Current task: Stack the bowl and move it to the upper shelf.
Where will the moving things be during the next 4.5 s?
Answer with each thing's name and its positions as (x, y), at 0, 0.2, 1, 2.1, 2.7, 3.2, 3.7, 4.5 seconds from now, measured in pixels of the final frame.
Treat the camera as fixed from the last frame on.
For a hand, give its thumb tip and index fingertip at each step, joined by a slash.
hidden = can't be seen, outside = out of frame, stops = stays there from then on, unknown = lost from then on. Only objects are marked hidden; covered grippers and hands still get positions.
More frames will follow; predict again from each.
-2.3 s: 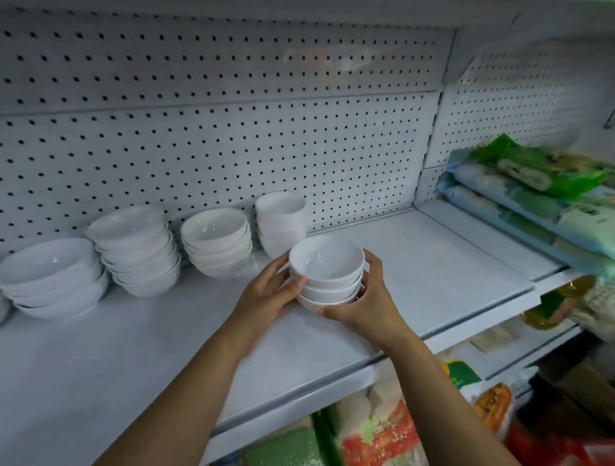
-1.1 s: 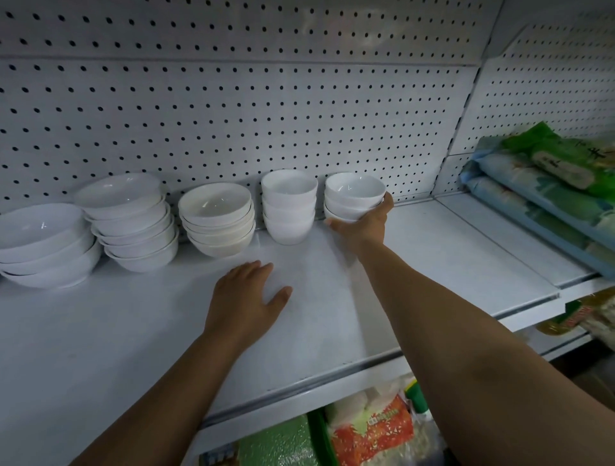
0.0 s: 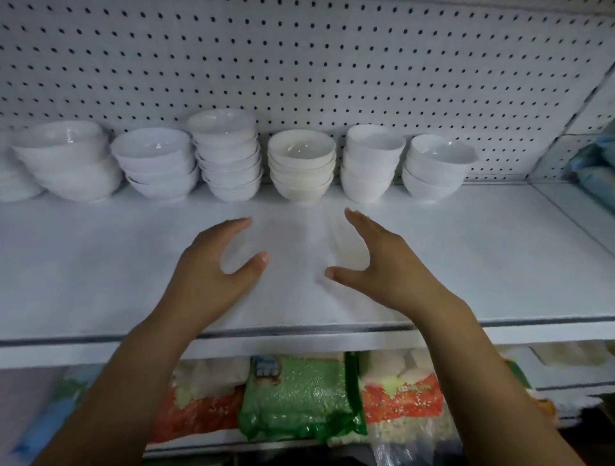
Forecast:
left hand: (265, 255)/(253, 216) (150, 313)/(121, 268) unknown
right hand: (325, 271)/(347, 204) (217, 298)/(227, 225) unknown

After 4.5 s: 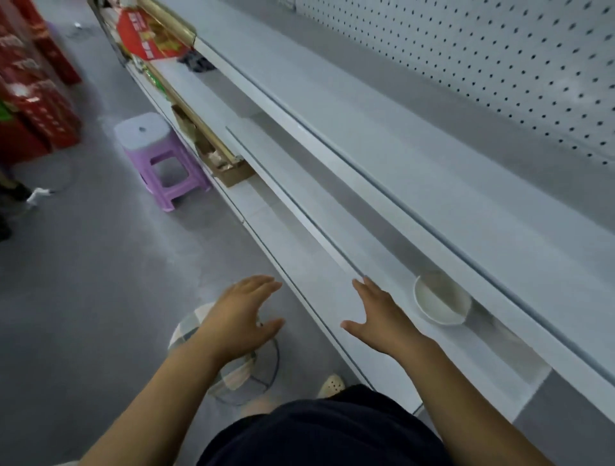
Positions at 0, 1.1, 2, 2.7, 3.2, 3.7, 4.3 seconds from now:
cream ceramic bowl: (442, 299) (442, 299) (442, 299) (435, 294) (432, 293) (424, 300) (429, 305)
cream ceramic bowl: (518, 317) (518, 317) (518, 317) (515, 316) (490, 296) (451, 291) (449, 301)
left hand: (284, 316)/(281, 276) (396, 300)/(420, 278) (413, 290)/(434, 276) (416, 280)/(422, 277) (415, 280)/(421, 265) (417, 274)/(421, 268) (418, 277)/(425, 278)
right hand: (341, 319)/(355, 277) (414, 338)/(447, 339) (491, 326)/(522, 333) (505, 323)/(506, 327) (482, 314)/(484, 317) (441, 305)/(444, 307) (432, 310)/(471, 317)

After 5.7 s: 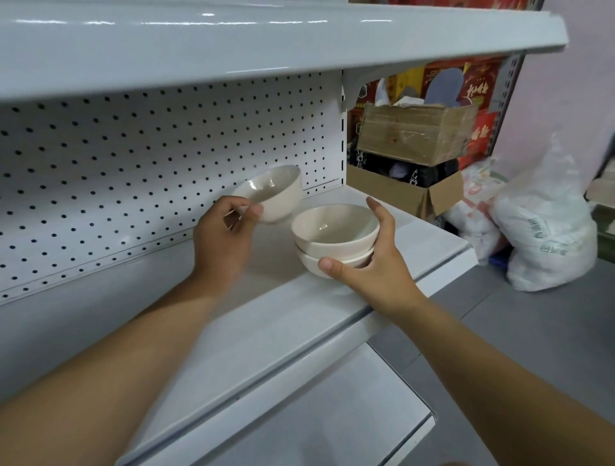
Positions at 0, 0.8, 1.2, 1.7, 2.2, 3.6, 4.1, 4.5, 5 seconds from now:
cream ceramic bowl: (333, 264) (336, 267) (333, 267) (249, 305) outside outside outside stops
cream ceramic bowl: (335, 233) (338, 248) (334, 250) (245, 286) outside outside outside outside outside
cream ceramic bowl: (269, 194) (333, 214) (332, 221) (242, 247) outside outside outside outside outside
left hand: (257, 207)/(254, 211) (314, 226)/(311, 226) (312, 235)/(309, 234) (207, 275)/(202, 257) outside outside outside outside outside
right hand: (321, 261)/(367, 196) (342, 238)/(365, 203) (319, 262)/(362, 204) (234, 318)/(281, 231) outside/(50, 307) outside outside outside outside

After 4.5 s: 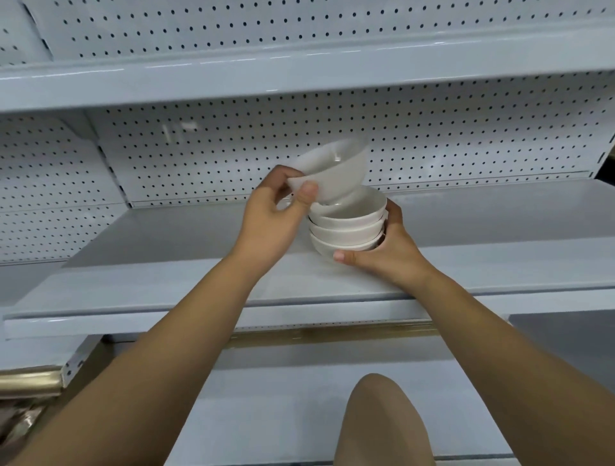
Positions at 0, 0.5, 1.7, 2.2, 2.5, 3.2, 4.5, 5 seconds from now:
cream ceramic bowl: (347, 249) (348, 248) (378, 259) outside outside hidden hidden hidden
cream ceramic bowl: (347, 234) (348, 235) (377, 245) outside outside hidden hidden hidden
cream ceramic bowl: (348, 210) (347, 222) (376, 230) outside outside hidden hidden hidden
cream ceramic bowl: (330, 170) (350, 189) (385, 199) outside outside hidden hidden hidden
left hand: (314, 183)/(307, 188) (332, 206)/(327, 204) (348, 208)/(342, 198) outside/(564, 234) outside unknown
right hand: (337, 256)/(372, 199) (336, 257)/(372, 199) (369, 271)/(387, 220) (611, 359)/outside outside unknown

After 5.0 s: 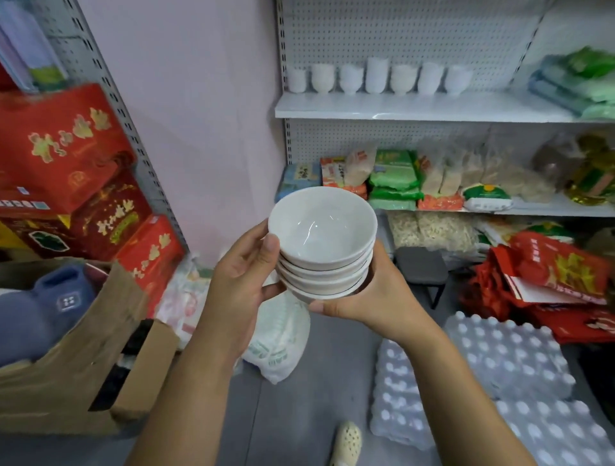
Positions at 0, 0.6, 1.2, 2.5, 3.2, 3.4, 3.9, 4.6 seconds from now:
cream ceramic bowl: (325, 293) (346, 154) (377, 111) (478, 81) (485, 87) (488, 89) (488, 86) (489, 82)
cream ceramic bowl: (325, 282) (346, 148) (378, 107) (480, 78) (487, 84) (489, 85) (489, 82) (490, 79)
cream ceramic bowl: (325, 272) (347, 132) (379, 92) (483, 66) (490, 74) stops
cream ceramic bowl: (322, 230) (346, 110) (383, 77) (488, 55) (493, 64) stops
left hand: (280, 235)/(282, 221) (328, 121)/(318, 126) (368, 86)/(366, 93) (471, 66)/(473, 71) (480, 71)/(479, 78) (481, 72)/(479, 77) (465, 99)/(453, 99) (462, 101)/(453, 101)
right hand: (313, 308)/(344, 228) (340, 168)/(354, 130) (371, 123)/(394, 101) (473, 93)/(488, 72) (479, 101)/(489, 83) (479, 99)/(495, 83) (478, 90)/(494, 83) (477, 86)/(496, 84)

